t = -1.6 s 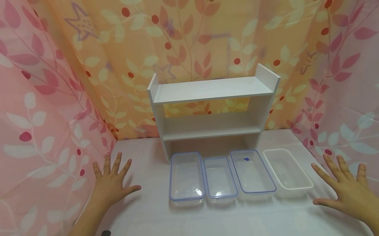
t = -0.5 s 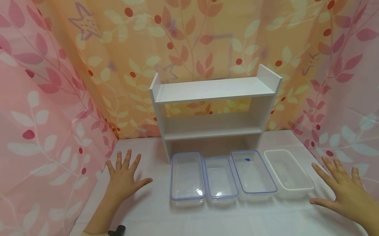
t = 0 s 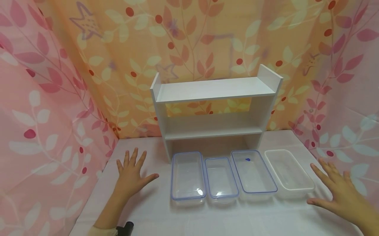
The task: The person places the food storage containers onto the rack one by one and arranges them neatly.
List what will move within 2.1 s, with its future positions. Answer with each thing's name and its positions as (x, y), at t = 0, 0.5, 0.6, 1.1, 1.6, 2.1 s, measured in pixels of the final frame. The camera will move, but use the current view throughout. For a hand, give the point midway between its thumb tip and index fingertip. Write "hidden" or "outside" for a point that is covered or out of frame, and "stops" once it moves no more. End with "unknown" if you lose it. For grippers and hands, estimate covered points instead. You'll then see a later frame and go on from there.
left hand: (150, 165) (157, 160) (158, 159) (160, 152) (163, 149) (165, 148)

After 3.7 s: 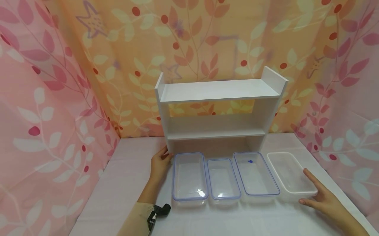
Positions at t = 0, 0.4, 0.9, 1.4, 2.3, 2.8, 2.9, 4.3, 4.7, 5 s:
clear container with white-rimmed lid: (291, 175) (292, 175) (292, 175) (294, 172) (298, 165) (295, 160) (294, 159) (274, 145) (262, 142) (253, 138)
right hand: (304, 186) (303, 186) (304, 186) (306, 183) (312, 176) (309, 172) (308, 170) (287, 155) (273, 150) (264, 146)

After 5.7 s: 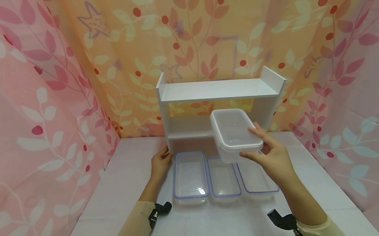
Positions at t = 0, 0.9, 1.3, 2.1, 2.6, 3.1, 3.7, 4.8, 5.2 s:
clear container with white-rimmed lid: (236, 133) (218, 129) (209, 127) (197, 120) (191, 113) (189, 104) (187, 94) (185, 86) (184, 84)
right hand: (245, 140) (227, 137) (219, 135) (206, 126) (199, 118) (197, 106) (192, 93) (188, 84) (187, 82)

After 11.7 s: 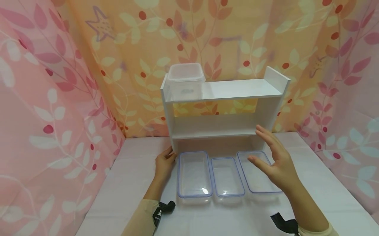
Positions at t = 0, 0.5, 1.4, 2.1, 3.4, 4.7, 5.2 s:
right hand: (253, 147) (261, 155) (267, 163) (268, 168) (267, 185) (267, 184) (269, 182)

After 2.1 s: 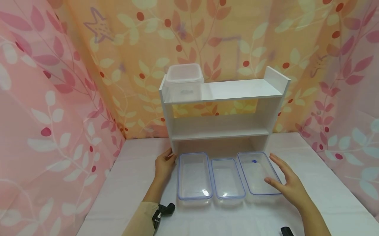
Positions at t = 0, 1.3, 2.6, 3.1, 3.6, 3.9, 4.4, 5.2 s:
clear blue-rimmed container with blue valve: (260, 175) (260, 176) (261, 174) (261, 172) (263, 169) (263, 167) (262, 162) (263, 157)
right hand: (268, 169) (268, 187) (268, 185) (269, 183) (271, 181) (271, 178) (270, 173) (271, 168)

